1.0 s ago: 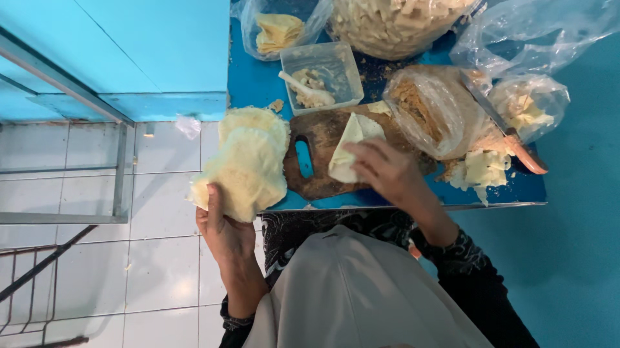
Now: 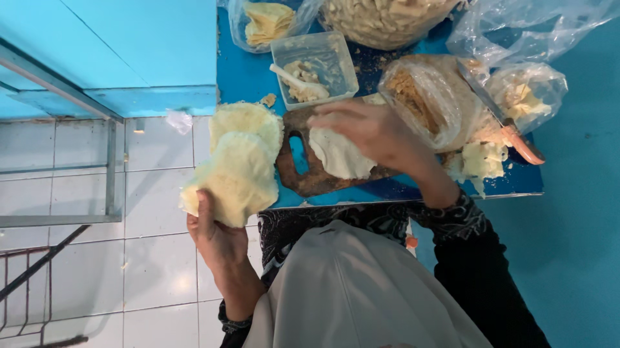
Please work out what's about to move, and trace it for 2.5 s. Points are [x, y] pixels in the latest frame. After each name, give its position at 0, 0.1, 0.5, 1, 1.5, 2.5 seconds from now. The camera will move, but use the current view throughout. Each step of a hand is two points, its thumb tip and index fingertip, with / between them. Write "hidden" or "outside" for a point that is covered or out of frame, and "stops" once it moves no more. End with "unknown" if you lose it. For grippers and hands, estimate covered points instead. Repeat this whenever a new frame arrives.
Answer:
stack of pale yellow pastry wrappers: [233, 180] [231, 180] [241, 175] [241, 175] [230, 180] [257, 169]
single thin round pastry wrapper: [341, 149] [344, 143] [345, 141] [348, 134] [334, 142] [340, 130]
left hand: [198, 194]/[206, 176] [194, 196]/[203, 177] [194, 196]/[210, 172] [197, 193]/[212, 169] [186, 201]/[200, 176] [214, 186]/[234, 164]
right hand: [340, 134]/[320, 125] [350, 140]/[339, 126] [345, 186]/[340, 171] [361, 118]/[357, 119] [357, 105]/[353, 107] [348, 167]/[348, 158]

